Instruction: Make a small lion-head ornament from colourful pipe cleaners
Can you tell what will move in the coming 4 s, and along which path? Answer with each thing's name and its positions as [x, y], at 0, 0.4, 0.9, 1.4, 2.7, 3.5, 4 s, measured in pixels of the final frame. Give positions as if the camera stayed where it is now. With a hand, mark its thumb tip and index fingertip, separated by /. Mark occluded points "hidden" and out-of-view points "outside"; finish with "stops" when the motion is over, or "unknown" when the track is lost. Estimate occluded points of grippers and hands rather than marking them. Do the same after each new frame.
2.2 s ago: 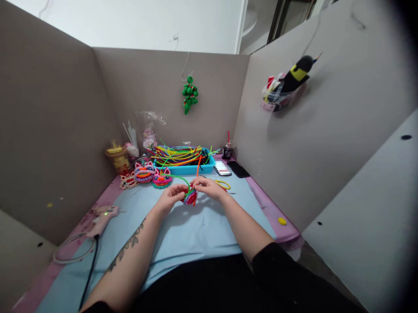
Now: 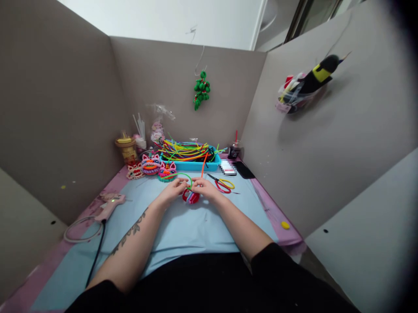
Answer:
red multicoloured pipe-cleaner lion head in progress: [191, 197] [192, 198] [190, 195] [186, 178] [187, 177] [183, 177] [182, 176]
green pipe cleaner: [185, 176] [184, 177] [173, 186] [186, 194] [187, 188] [185, 187] [183, 183]
left hand: [190, 183]/[190, 185] [192, 189]/[191, 194] [191, 185]/[189, 189] [193, 185]/[189, 183] [185, 179]/[184, 180] [183, 177]/[183, 179] [182, 177]/[180, 179]
right hand: [190, 189]/[192, 191] [192, 187]/[193, 186] [194, 188]/[192, 189] [188, 184]/[189, 185] [194, 182]/[190, 184] [188, 180]/[187, 185] [182, 185]/[182, 184]

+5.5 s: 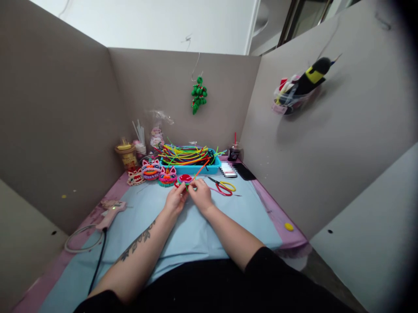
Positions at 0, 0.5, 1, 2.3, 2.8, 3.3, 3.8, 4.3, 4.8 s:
left hand: [186, 183]/[185, 185] [187, 183]/[185, 184] [187, 184]/[186, 184] [188, 189]/[187, 184] [187, 190]/[188, 185] [190, 190]/[188, 185] [190, 192]/[189, 187] [188, 188]/[186, 187] [188, 189]/[189, 188]

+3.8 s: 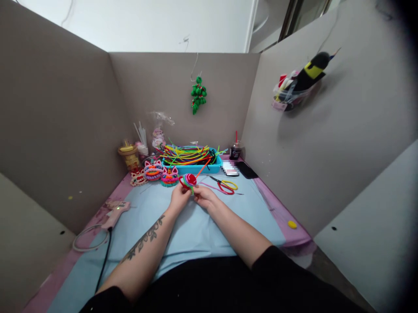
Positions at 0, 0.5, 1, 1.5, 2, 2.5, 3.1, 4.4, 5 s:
red multicoloured pipe-cleaner lion head in progress: [189, 181] [186, 180] [188, 181] [189, 185] [187, 181] [186, 181] [187, 180] [168, 179] [166, 180]
green pipe cleaner: [191, 190] [190, 186] [191, 187] [191, 186] [190, 186] [190, 185] hidden [184, 179] [183, 178]
orange pipe cleaner: [202, 170] [202, 171] [203, 170] [203, 169] [207, 168] [208, 168] [208, 170] [207, 175] [186, 156]
left hand: [193, 191]/[191, 186] [190, 188]/[188, 186] [190, 188]/[191, 187] [194, 188]/[194, 188] [191, 188]/[191, 184] [192, 187]/[190, 183] [189, 182]/[189, 184] [164, 176]/[161, 179] [162, 176]/[159, 180]
right hand: [190, 189]/[194, 187] [192, 182]/[193, 188] [194, 183]/[197, 187] [193, 185]/[195, 187] [196, 186]/[195, 188] [194, 185]/[194, 185] [194, 185]/[193, 187] [206, 172]/[206, 173] [190, 159]/[190, 158]

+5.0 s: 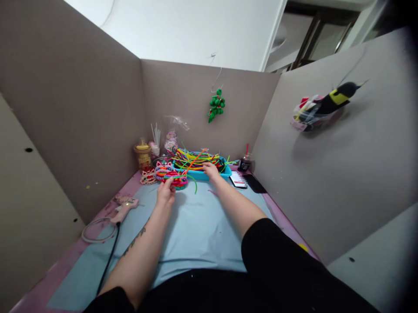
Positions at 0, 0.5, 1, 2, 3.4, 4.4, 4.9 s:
red multicoloured pipe-cleaner lion head in progress: [177, 183] [192, 183] [196, 184] [196, 184] [194, 184] [190, 182] [186, 183]
green pipe cleaner: [194, 183] [197, 209] [199, 192] [198, 186] hidden [199, 187] [198, 184]
left hand: [175, 178]/[170, 181] [196, 188]/[193, 186] [197, 187]/[194, 188] [202, 191]/[199, 191] [192, 183]/[192, 184] [189, 182]/[186, 183] [186, 182]/[183, 184]
right hand: [202, 165]/[201, 164] [197, 188]/[197, 194] [203, 189]/[201, 193] [203, 190]/[200, 191] [201, 191]/[199, 194] [204, 191]/[201, 191] [204, 188]/[201, 189]

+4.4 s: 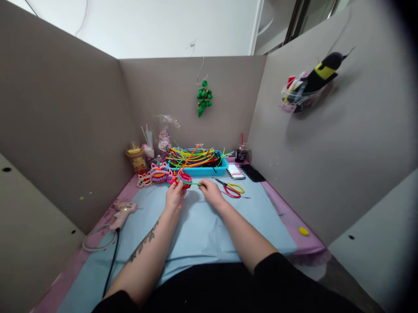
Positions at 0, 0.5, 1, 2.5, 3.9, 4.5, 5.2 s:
red multicoloured pipe-cleaner lion head in progress: [184, 180] [181, 181] [185, 182] [188, 180] [187, 179] [189, 179] [194, 183]
left hand: [184, 180]/[181, 182] [180, 180]/[179, 183] [182, 181]/[181, 183] [191, 184]/[188, 179] [191, 184]/[187, 179] [192, 185]/[188, 180] [197, 190]/[195, 181]

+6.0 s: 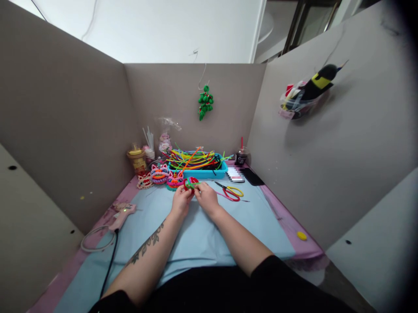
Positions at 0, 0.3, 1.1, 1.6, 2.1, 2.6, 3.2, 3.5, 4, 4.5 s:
green pipe cleaner: [191, 186] [193, 192] [199, 191] [200, 187] [204, 193] [204, 196] [203, 198] [200, 200] [204, 190] [200, 187]

